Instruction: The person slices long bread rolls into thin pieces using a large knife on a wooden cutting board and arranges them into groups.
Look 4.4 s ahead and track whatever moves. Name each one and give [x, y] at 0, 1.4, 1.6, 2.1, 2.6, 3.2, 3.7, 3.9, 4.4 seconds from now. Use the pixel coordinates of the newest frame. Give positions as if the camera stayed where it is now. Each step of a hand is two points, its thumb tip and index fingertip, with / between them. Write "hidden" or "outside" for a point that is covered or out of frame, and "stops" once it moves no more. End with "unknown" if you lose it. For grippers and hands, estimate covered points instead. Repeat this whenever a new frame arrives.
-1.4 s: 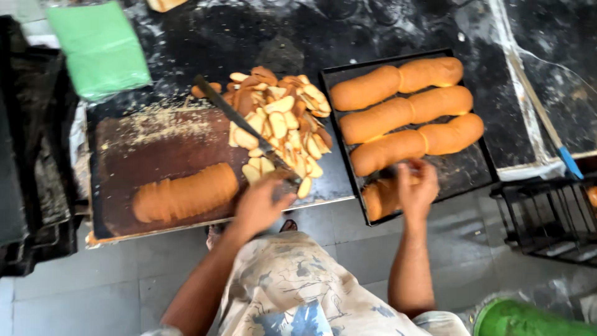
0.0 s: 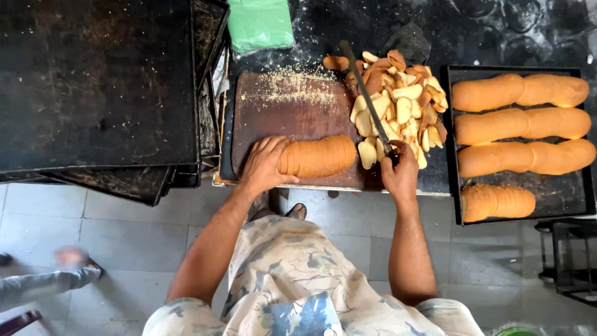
long bread knife: [368, 103] [271, 151] [271, 157] [272, 168] [273, 175] [285, 134] [405, 136] [398, 128] [406, 88]
sliced bread roll: [312, 157] [312, 155] [312, 154] [312, 155] [311, 154] [312, 155] [329, 158] [329, 158] [319, 159]
left hand: [296, 185]/[291, 139] [271, 162]/[269, 150] [270, 163]/[268, 150] [270, 161]/[268, 153] [268, 159]/[267, 152] [261, 165]/[265, 152] [363, 103]/[355, 71] [329, 134]/[317, 98] [295, 177]/[277, 140]
right hand: [389, 158]/[393, 143] [279, 207]/[284, 207] [281, 223]/[288, 218] [279, 225]/[286, 227] [276, 229]/[285, 225] [291, 203]/[296, 203] [374, 201]/[376, 203] [390, 182]/[397, 181] [414, 121]/[427, 112]

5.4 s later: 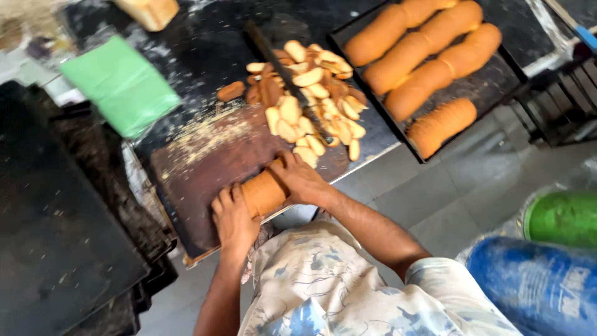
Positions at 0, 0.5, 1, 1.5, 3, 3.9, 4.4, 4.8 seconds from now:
sliced bread roll: [263, 193] [405, 136] [476, 86] [472, 104] stops
long bread roll: [417, 90] [417, 90] [417, 90] [401, 99] [389, 119] [373, 146] [279, 213] [221, 229]
long bread roll: [471, 51] [471, 51] [471, 51] [459, 62] [474, 77] [402, 122] [313, 188] [256, 204]
left hand: [259, 216]/[237, 181] [381, 163]/[383, 118] [467, 110]/[451, 77] [406, 121]/[392, 90] [395, 132]/[386, 99] [388, 140]/[356, 127] [277, 207]/[262, 192] [213, 226]/[203, 218]
right hand: [284, 203]/[264, 164] [413, 161]/[417, 112] [488, 100]/[473, 63] [463, 88]/[457, 58] [466, 106]/[449, 73] [395, 124]/[379, 110] [307, 178]/[296, 169] [255, 195]/[245, 172]

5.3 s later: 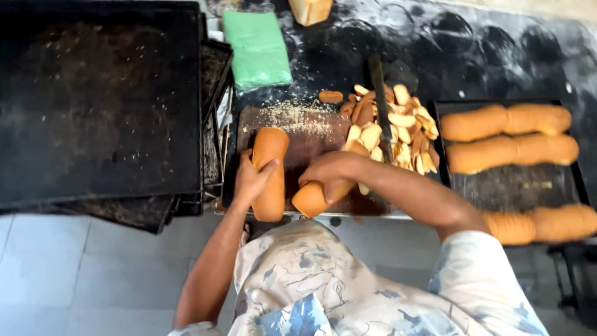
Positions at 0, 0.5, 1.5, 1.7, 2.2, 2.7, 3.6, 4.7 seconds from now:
long bread knife: [382, 107] [379, 109] [376, 123] [319, 152] [314, 152] [316, 165] [315, 179] [313, 169]
long bread roll: [269, 174] [269, 163] [249, 162] stops
long bread roll: [328, 183] [311, 164] [301, 163] [298, 166] stops
left hand: [277, 161]/[252, 149] [288, 193]/[276, 158] [316, 138]/[297, 121] [310, 139]/[291, 124] [310, 140]/[300, 125] stops
right hand: [329, 202]/[305, 190] [370, 160]/[379, 150] [358, 183]/[358, 186] [320, 207]/[324, 207] [315, 205]/[320, 208] [314, 211]/[320, 212] [313, 226]/[320, 226] [310, 225]/[317, 224]

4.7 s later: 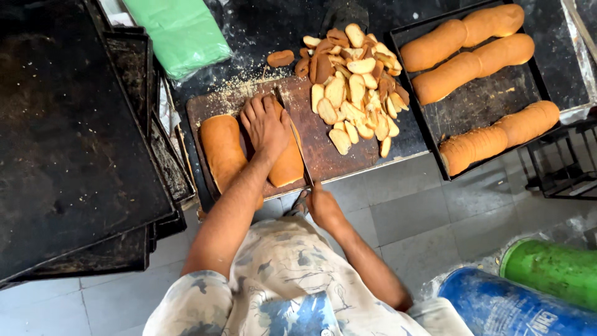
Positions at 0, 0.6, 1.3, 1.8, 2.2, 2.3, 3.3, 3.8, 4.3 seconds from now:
long bread knife: [295, 140] [306, 138] [306, 131] [326, 123] [336, 138] [335, 136] [346, 127] [299, 99] [322, 98]
long bread roll: [225, 157] [225, 157] [231, 164] [259, 185] [269, 191] [273, 185] [287, 165] [276, 182] [276, 172]
long bread roll: [279, 145] [279, 142] [278, 136] [278, 136] [278, 136] [278, 136] [304, 130] [270, 142] [264, 136]
left hand: [285, 113]/[270, 96] [285, 111]/[269, 96] [253, 161]/[205, 134] [260, 213]/[256, 155] [277, 204]/[261, 159] [282, 198]/[274, 151] [315, 135]/[306, 102] [271, 168]/[242, 133] [269, 196]/[227, 151]
right hand: [310, 198]/[316, 194] [322, 190]/[327, 186] [324, 186]/[326, 186] [339, 182]/[337, 182] [344, 184]/[337, 184] [343, 185]/[335, 183] [343, 181]/[348, 159] [322, 164]/[323, 142] [323, 155]/[319, 157]

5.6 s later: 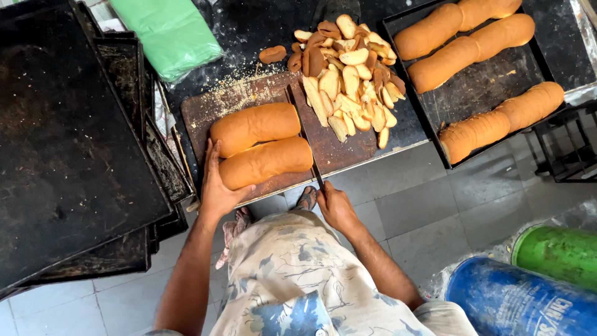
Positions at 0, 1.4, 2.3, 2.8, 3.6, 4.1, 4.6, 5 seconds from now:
long bread knife: [306, 138] [296, 117] [293, 120] [298, 133] [297, 123] [298, 132] [292, 119] [292, 125]
left hand: [254, 188]/[216, 141] [291, 107]/[282, 98] [292, 109]/[283, 100] [293, 107]/[283, 99] [287, 108]/[279, 97] stops
right hand: [318, 191]/[323, 190] [312, 168]/[318, 172] [310, 177]/[316, 177] [309, 189]/[315, 189] [310, 178]/[316, 178] [310, 186]/[317, 186] [308, 183]/[314, 180] [308, 187]/[314, 184]

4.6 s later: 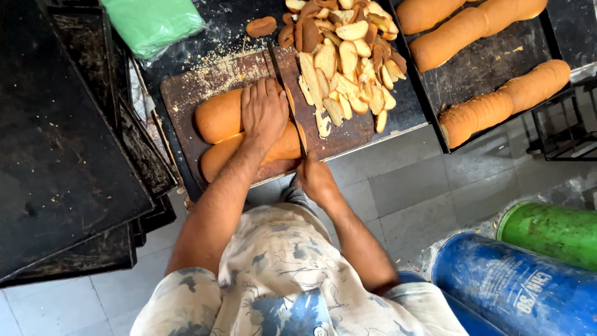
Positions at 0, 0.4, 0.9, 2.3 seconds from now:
long bread knife: [289, 105] [289, 111] [291, 114] [300, 133]
right hand: [306, 174]/[313, 171] [306, 179]/[313, 174] [304, 179]/[312, 178] [313, 188]/[320, 187]

